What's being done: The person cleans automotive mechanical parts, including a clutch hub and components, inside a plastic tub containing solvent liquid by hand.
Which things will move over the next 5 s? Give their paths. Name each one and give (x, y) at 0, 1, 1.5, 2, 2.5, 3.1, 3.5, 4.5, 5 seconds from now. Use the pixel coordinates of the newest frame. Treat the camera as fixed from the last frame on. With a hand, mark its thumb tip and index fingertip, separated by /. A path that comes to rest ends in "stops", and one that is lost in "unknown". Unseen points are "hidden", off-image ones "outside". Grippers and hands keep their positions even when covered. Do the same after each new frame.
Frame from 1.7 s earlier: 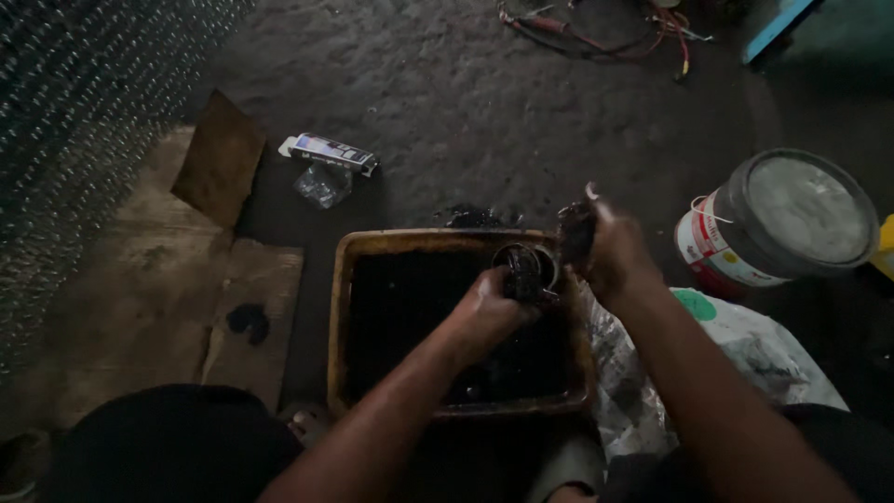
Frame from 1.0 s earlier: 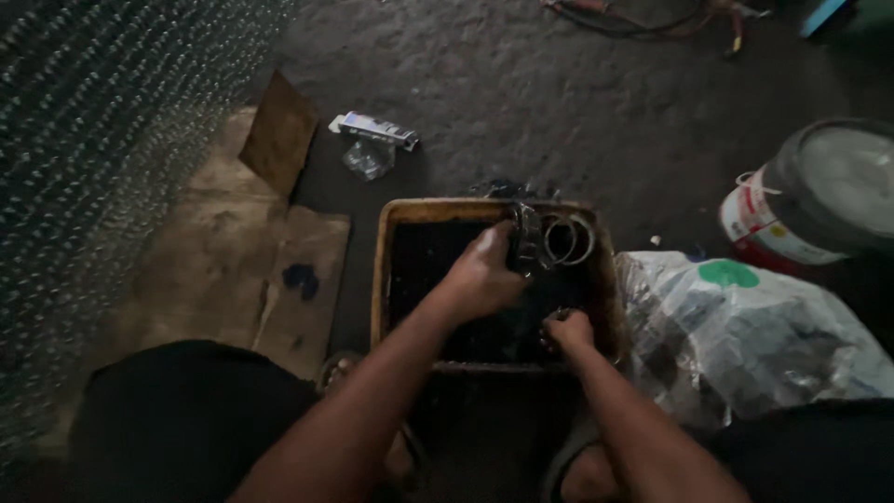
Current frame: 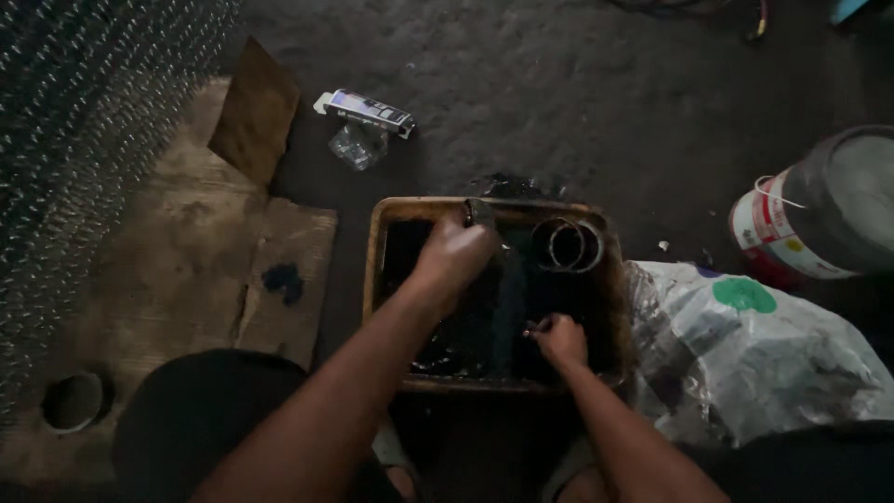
steel tapered roller bearing: (478, 221) (492, 215) (513, 209) (512, 222) (510, 223) (517, 224) (514, 221) (504, 219) (500, 224)
left hand: (489, 237)/(493, 233) (485, 196)/(498, 189) (483, 180)/(508, 196) (488, 196)/(472, 180) (475, 181)/(479, 194) (480, 177)/(496, 188) (476, 181)/(503, 196) (468, 176)/(498, 200) (466, 181)/(496, 193)
right hand: (529, 336)/(542, 334) (526, 276)/(513, 273) (542, 224)/(529, 188) (546, 237)/(525, 198) (549, 250)/(527, 209) (551, 238)/(533, 199) (554, 234)/(534, 199) (550, 241)/(529, 202) (532, 233)/(522, 207)

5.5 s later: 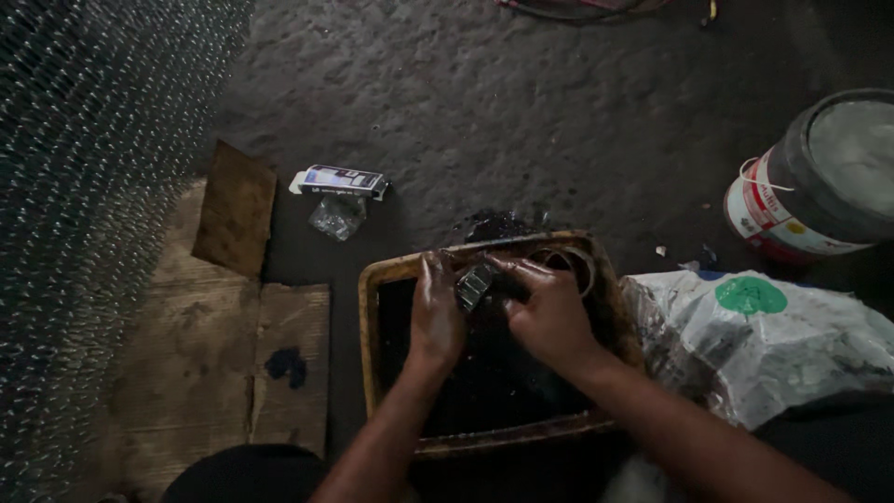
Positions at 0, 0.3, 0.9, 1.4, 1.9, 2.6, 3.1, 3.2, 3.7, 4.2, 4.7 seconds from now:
steel tapered roller bearing: (475, 285) (470, 288) (478, 265) (504, 263) (505, 272) (493, 272) (508, 270) (513, 273) (510, 277) (517, 291) (511, 285)
left hand: (433, 251)/(470, 248) (425, 250)/(461, 253) (428, 239)/(469, 257) (500, 291)/(502, 268) (487, 294)/(495, 271) (486, 282)/(494, 272) (503, 283)/(511, 273) (508, 303)/(510, 275) (500, 281)/(492, 268) (515, 330)/(520, 294) (505, 305)/(515, 295)
right hand: (513, 294)/(489, 251) (508, 308)/(466, 268) (500, 274)/(502, 228) (524, 269)/(520, 235) (524, 275)/(522, 230) (489, 284)/(482, 284) (513, 268)/(515, 234) (515, 272)/(520, 253) (521, 275)/(502, 239) (514, 286)/(506, 285) (517, 280)/(515, 250)

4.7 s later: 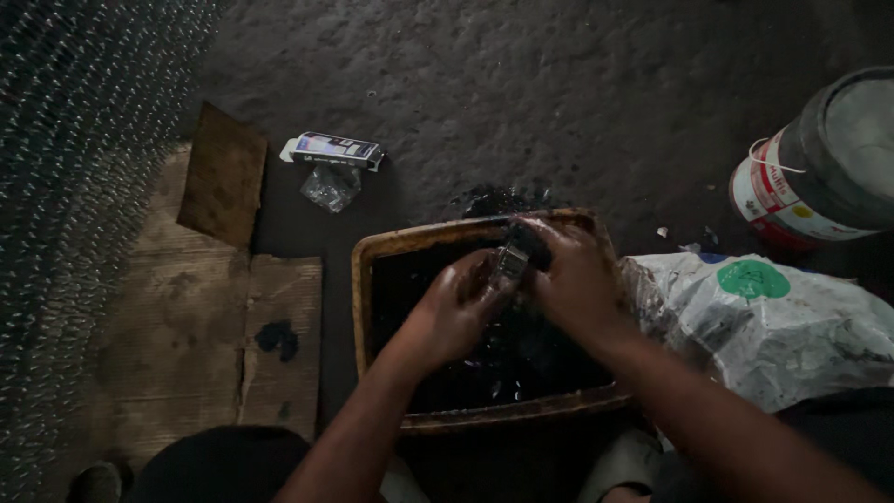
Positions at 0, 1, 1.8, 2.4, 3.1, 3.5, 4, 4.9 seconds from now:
steel tapered roller bearing: (513, 261) (493, 246) (510, 254) (514, 253) (519, 252) (521, 248) (553, 255) (547, 267)
left hand: (507, 281)/(517, 271) (491, 248)/(492, 243) (512, 251)/(504, 247) (508, 254)/(508, 253) (521, 244)/(517, 248) (502, 213)/(508, 232) (555, 280)/(561, 248) (541, 275)/(531, 267)
right hand: (519, 257)/(517, 225) (529, 350)/(522, 324) (523, 344)/(526, 333) unknown

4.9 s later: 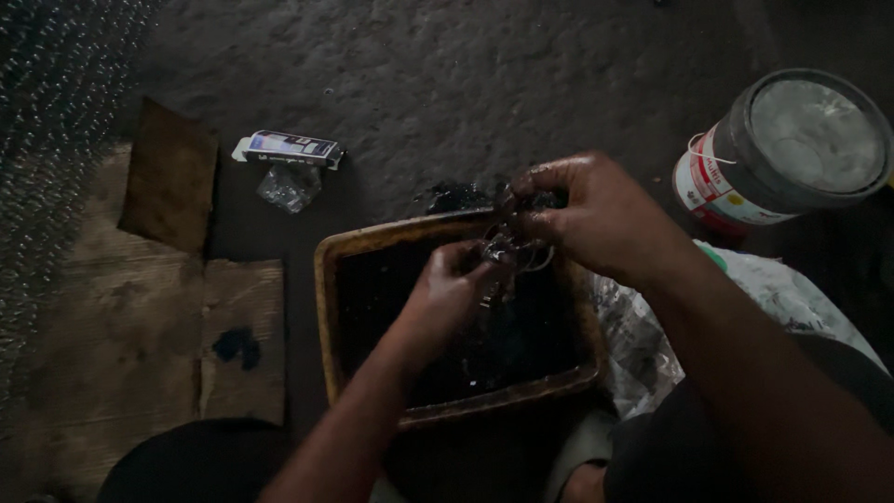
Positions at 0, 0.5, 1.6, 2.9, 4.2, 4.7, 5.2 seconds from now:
steel tapered roller bearing: (500, 251) (479, 263) (453, 239) (453, 222) (437, 218) (446, 218) (443, 230)
left hand: (495, 259)/(485, 253) (439, 219)/(467, 240) (422, 209)/(438, 262) (409, 201)/(444, 242) (404, 214)/(421, 245) (421, 206)/(429, 244) (414, 208)/(437, 219)
right hand: (514, 226)/(499, 213) (514, 218)/(504, 179) (486, 249)/(453, 214) (487, 226)/(461, 203) (477, 239)/(461, 219) (468, 316)/(449, 297) (492, 335)/(489, 325)

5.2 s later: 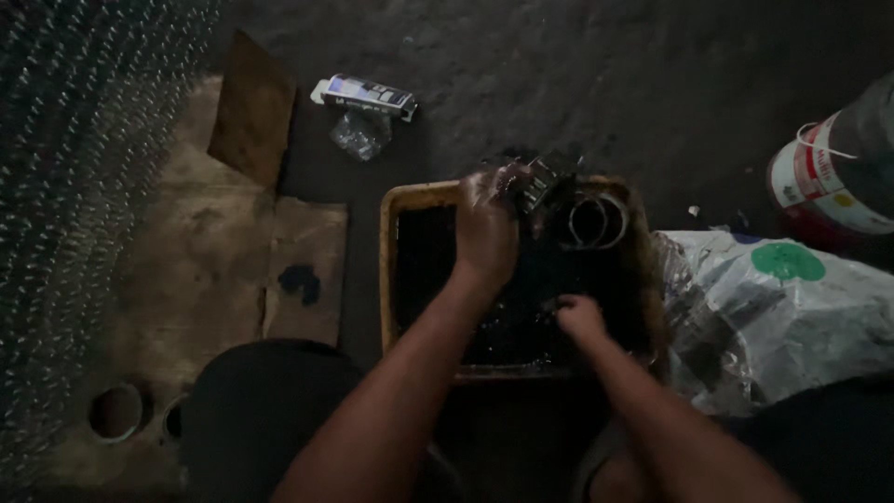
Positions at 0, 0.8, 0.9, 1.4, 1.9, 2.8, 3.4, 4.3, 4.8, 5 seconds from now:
steel tapered roller bearing: (538, 189) (551, 198) (560, 196) (545, 175) (558, 177) (526, 186) (532, 182) (538, 190) (531, 179) (537, 179)
left hand: (511, 162)/(532, 177) (511, 157)/(563, 189) (512, 155)/(555, 200) (494, 143)/(532, 211) (501, 147)/(538, 211) (487, 156)/(514, 194) (486, 154)/(514, 204) (490, 150)/(521, 210) (510, 174)/(489, 156) (497, 165)/(502, 198)
right hand: (556, 311)/(553, 301) (585, 222)/(561, 209) (612, 205)/(592, 178) (606, 186)/(582, 165) (592, 192)/(574, 177) (598, 193)/(572, 167) (588, 199)/(559, 177) (574, 212)/(546, 184) (557, 207)/(538, 193) (568, 194)/(566, 153)

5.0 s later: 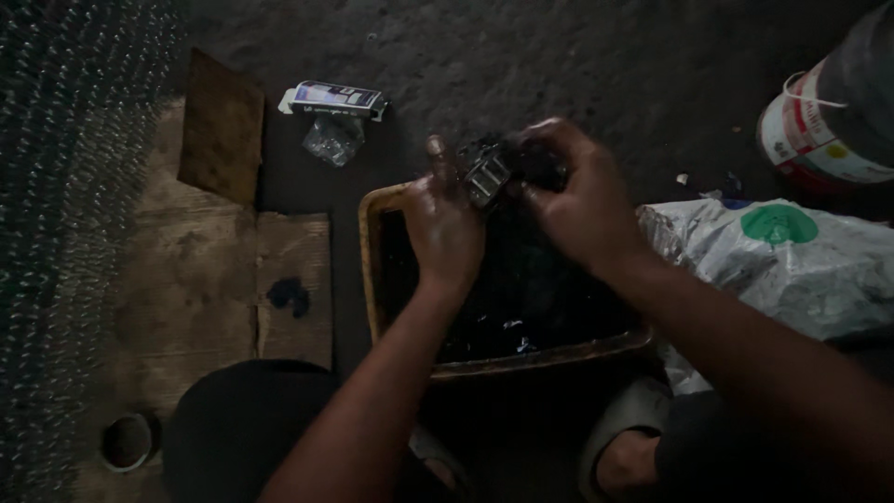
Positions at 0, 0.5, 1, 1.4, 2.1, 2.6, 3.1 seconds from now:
steel tapered roller bearing: (489, 175) (499, 167) (512, 163) (506, 166) (511, 171) (527, 181) (531, 203)
left hand: (447, 164)/(460, 196) (464, 130)/(472, 177) (510, 150)/(508, 161) (460, 141)/(484, 150) (453, 118)/(505, 163) (480, 118)/(478, 114) (478, 140)/(539, 151)
right hand: (519, 188)/(514, 146) (539, 182)/(523, 135) (546, 275)/(544, 254) (554, 191)/(533, 187) (553, 157)/(558, 116) (590, 155)/(538, 153) (590, 156)/(563, 149)

